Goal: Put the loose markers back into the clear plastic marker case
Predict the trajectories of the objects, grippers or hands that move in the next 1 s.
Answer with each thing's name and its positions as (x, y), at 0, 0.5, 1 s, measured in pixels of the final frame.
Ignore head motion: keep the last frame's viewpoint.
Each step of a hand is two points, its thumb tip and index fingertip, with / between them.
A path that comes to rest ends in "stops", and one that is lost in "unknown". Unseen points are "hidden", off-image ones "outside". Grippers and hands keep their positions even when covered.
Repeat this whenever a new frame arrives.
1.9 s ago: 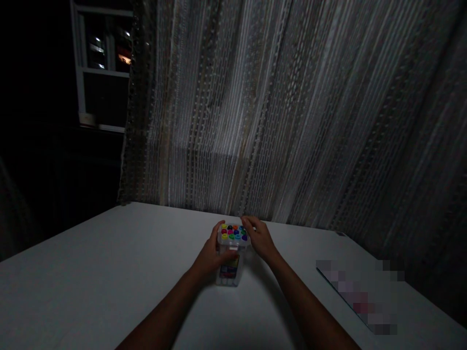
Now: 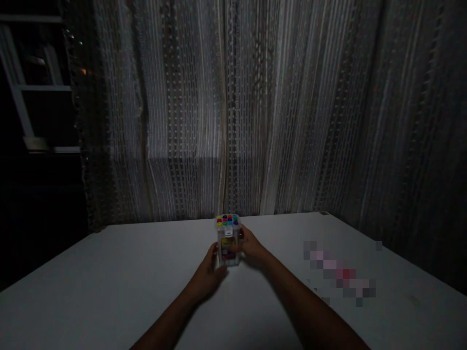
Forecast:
clear plastic marker case: (228, 242) (238, 217) (234, 223)
bunch of white markers with colored caps: (228, 227) (238, 206) (234, 211)
left hand: (226, 268)/(220, 246) (213, 303)/(220, 281) (213, 298)/(219, 280)
right hand: (229, 248)/(231, 229) (240, 230)/(239, 219) (233, 239)/(234, 225)

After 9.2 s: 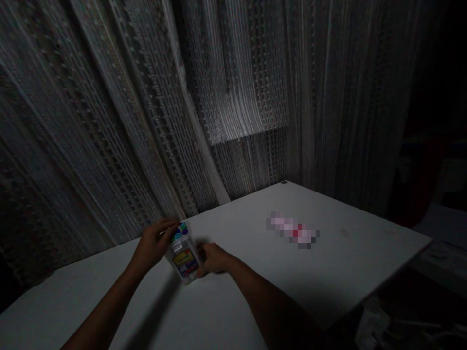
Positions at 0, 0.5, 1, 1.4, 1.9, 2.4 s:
clear plastic marker case: (185, 256) (184, 249) (186, 254) (179, 257) (187, 243) (190, 243)
bunch of white markers with colored caps: (180, 240) (171, 242) (171, 259) (165, 269) (171, 269) hidden
left hand: (180, 223)/(184, 225) (176, 236)/(170, 222) (162, 249)/(166, 242) (153, 252)/(166, 246) (162, 256)/(171, 249) unknown
right hand: (195, 281)/(193, 256) (200, 264)/(196, 239) (192, 247)/(202, 235) (180, 241)/(192, 221) (187, 224)/(197, 213) (192, 222)/(201, 216)

